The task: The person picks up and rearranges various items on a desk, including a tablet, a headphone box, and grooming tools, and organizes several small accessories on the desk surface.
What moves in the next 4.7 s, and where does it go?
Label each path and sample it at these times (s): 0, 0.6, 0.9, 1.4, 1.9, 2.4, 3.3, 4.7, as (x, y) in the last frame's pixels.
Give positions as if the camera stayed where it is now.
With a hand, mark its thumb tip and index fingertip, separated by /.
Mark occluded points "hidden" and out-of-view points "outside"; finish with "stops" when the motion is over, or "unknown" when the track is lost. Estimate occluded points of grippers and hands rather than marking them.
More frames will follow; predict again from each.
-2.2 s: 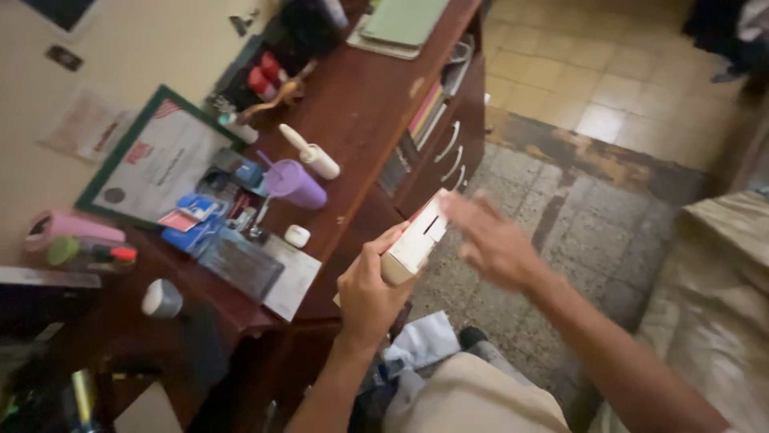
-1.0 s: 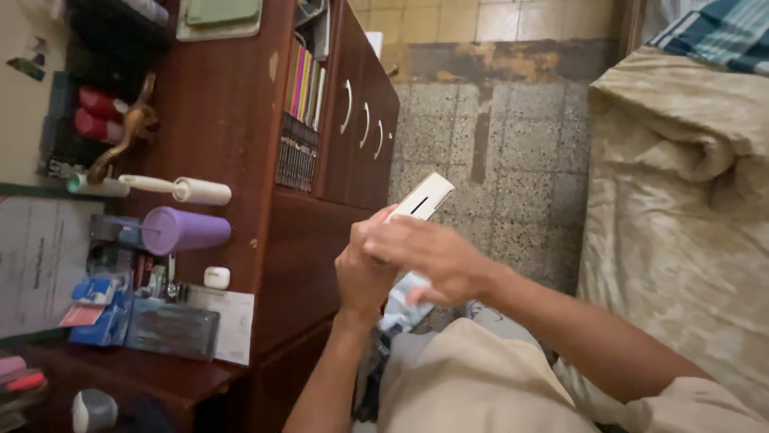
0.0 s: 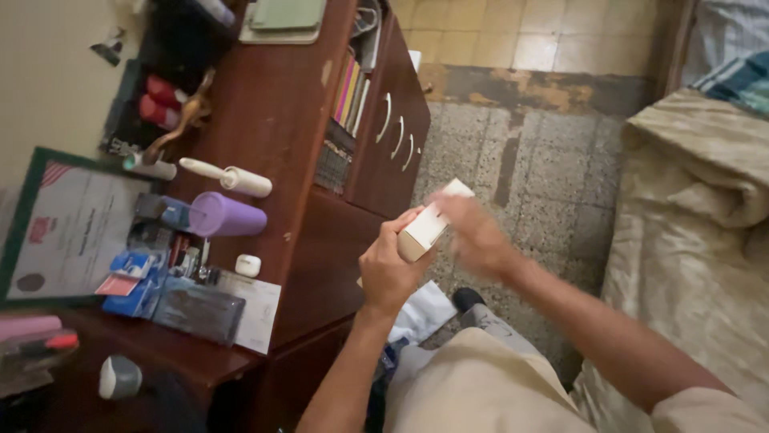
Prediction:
dark headset box with white edges: (433, 221) (350, 275) outside outside outside outside outside outside
left hand: (436, 237)/(410, 217) (374, 275)/(334, 255) (184, 420)/(129, 400) outside outside outside outside outside
right hand: (454, 237)/(438, 203) (448, 194)/(435, 164) (303, 237)/(253, 199) outside outside outside outside outside

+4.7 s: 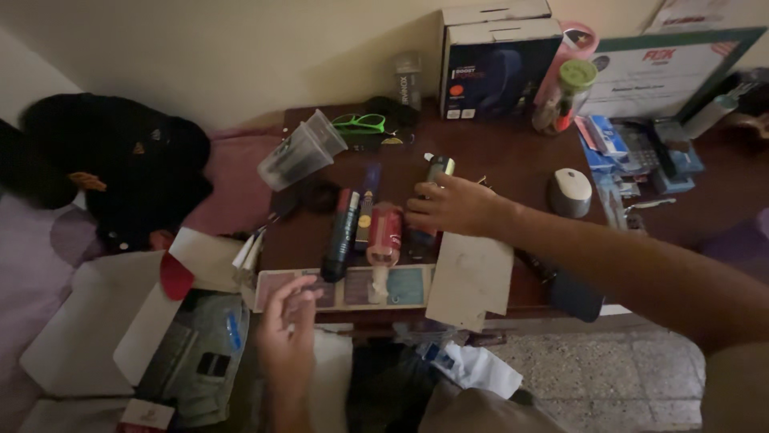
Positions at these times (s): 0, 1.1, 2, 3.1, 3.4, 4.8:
blue and yellow spray can: (433, 192) (533, 98) stops
pink pump bottle: (383, 241) (383, 241) (412, 257) (425, 224) stops
cardboard cartoon painting: (471, 279) (471, 279) (471, 279) (497, 254) (539, 198) outside
left hand: (310, 295)/(309, 281) (379, 290)/(376, 278) (419, 313)/(394, 277) (425, 218)/(431, 185) (430, 219)/(427, 184) (441, 293)/(440, 280)
right hand: (432, 223)/(411, 213) (519, 108)/(559, 79) (523, 269)/(540, 256) (545, 264)/(535, 253) (621, 172)/(594, 162) outside

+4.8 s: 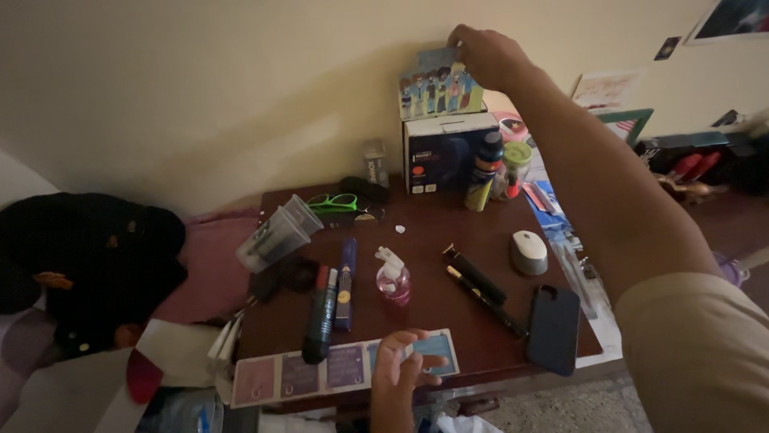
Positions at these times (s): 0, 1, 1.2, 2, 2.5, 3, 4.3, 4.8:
stack of clear plastic cups: (279, 233) (279, 233) (279, 233) (289, 218) (270, 187) (256, 177) (245, 194) (276, 250)
black sunglasses: (364, 189) (364, 189) (364, 189) (364, 189) (364, 189) (364, 189) (357, 180) (335, 157)
small clear gray case: (376, 162) (379, 177) (386, 176) (373, 157) stops
left hand: (417, 352)/(415, 338) (397, 363)/(397, 347) (354, 364)/(354, 350) (309, 240)/(282, 204) (294, 207)/(256, 170) (286, 190)/(232, 163) (282, 217)/(218, 179) (308, 265)/(249, 226)
right hand: (461, 56)/(455, 45) (370, 161)/(365, 158) (381, 159)/(381, 157) (346, 197)/(342, 188) (303, 191)/(301, 185) (360, 195)/(364, 185) (368, 192)/(369, 171) (325, 190)/(326, 115)

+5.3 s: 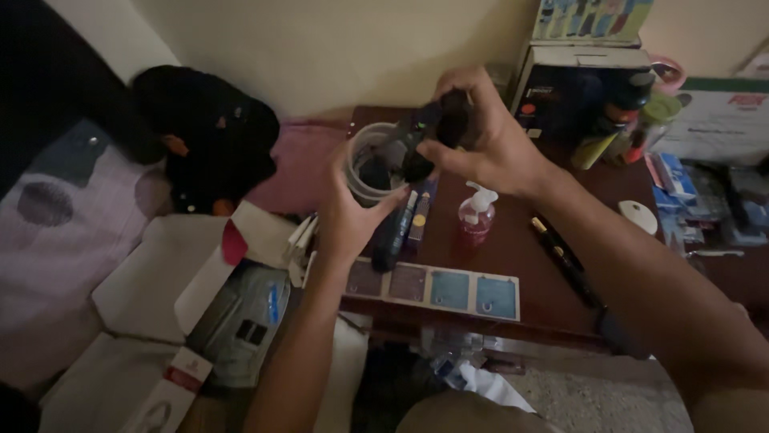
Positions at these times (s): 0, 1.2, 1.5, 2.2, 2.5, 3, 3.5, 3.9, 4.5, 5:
stack of clear plastic cups: (380, 165) (376, 197) (379, 194) (390, 201) (402, 200) (409, 191) (383, 202) (388, 203) (399, 201) (408, 197)
black sunglasses: (433, 132) (386, 191) (389, 188) (400, 198) (406, 207) (403, 203) (400, 200) (405, 209) (418, 205) (426, 201)
green sunglasses: (432, 128) (432, 128) (432, 128) (446, 87) (431, 163) (408, 188) (376, 202) (377, 207) (389, 203) (398, 202)
metal-framed sunglasses: hidden hidden hidden hidden hidden hidden (451, 132) (449, 119) (470, 90) (464, 163)
left hand: (404, 191)/(353, 139) (396, 222)/(344, 178) (399, 221)/(346, 176) (407, 227)/(361, 178) (418, 222)/(371, 176) (429, 214)/(380, 164) (407, 227)/(353, 184) (404, 233)/(355, 182) (410, 229)/(368, 178) (424, 225)/(375, 176)
right hand: (424, 147)/(439, 94) (452, 106)/(443, 87) (451, 139)/(453, 123) (481, 68)/(475, 43) (454, 156)/(438, 121) (422, 191)/(400, 168) (447, 121)/(447, 105) (458, 125)/(461, 113) (504, 79)/(491, 70) (479, 171)/(474, 137)

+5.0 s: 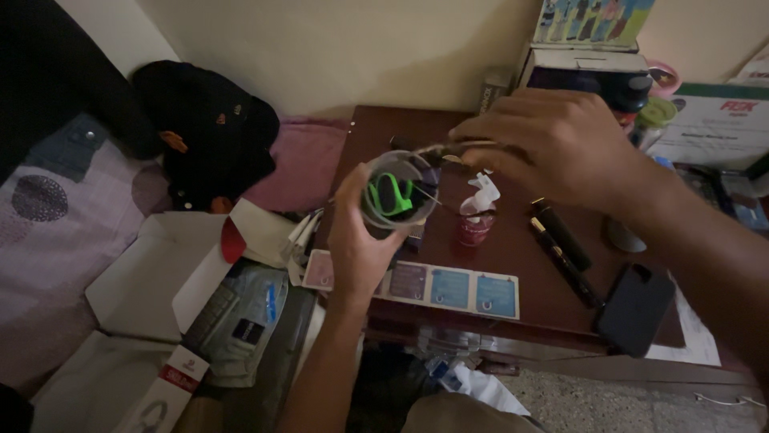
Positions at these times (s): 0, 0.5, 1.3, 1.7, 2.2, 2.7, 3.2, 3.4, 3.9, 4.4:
pink pump bottle: (477, 216) (477, 216) (477, 216) (477, 216) (499, 209) (665, 154) (642, 157) (641, 159) (597, 185) (597, 185)
stack of clear plastic cups: (398, 190) (398, 191) (346, 204) (329, 274) (433, 260) (559, 142) (606, 137) (609, 139) (586, 140) hidden
black sunglasses: (416, 195) (417, 191) (361, 196) (346, 278) (442, 267) (558, 142) (609, 136) (610, 140) hidden hidden
green sunglasses: (388, 195) (384, 194) (334, 206) (313, 283) (412, 266) (533, 141) (581, 132) (582, 136) (590, 129) hidden
metal-framed sunglasses: (451, 156) (409, 179) (366, 186) (351, 268) (447, 253) (569, 130) (619, 125) (619, 128) hidden hidden
left hand: (415, 218)/(364, 169) (417, 215)/(361, 166) (379, 229)/(316, 193) (365, 303)/(296, 261) (456, 297)/(404, 242) (556, 179)/(512, 125) (603, 172)/(567, 121) (605, 175)/(570, 123) (577, 192)/(530, 132) (284, 271)/(256, 265)
right hand: (465, 165)/(461, 130) (405, 172)/(419, 153) (455, 128)/(453, 126) (498, 149)/(494, 143) (484, 239)/(488, 192) (646, 170)/(660, 130) (639, 178)/(639, 147) (641, 183)/(650, 154) (678, 212)/(693, 202) (357, 294)/(338, 272)

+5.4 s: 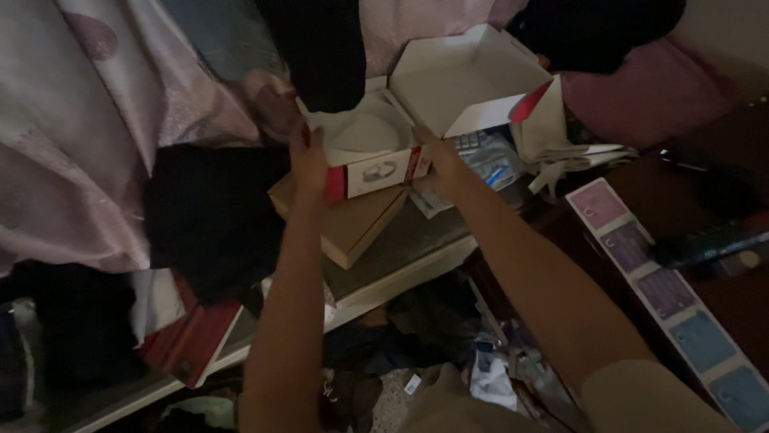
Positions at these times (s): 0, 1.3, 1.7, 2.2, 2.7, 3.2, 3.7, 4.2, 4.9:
red and white headphone box: (384, 132) outside outside outside outside outside outside outside outside
left hand: (319, 127)/(306, 114) outside/(537, 405) outside outside outside outside outside outside outside
right hand: (412, 138)/(417, 134) outside outside outside outside outside outside outside outside

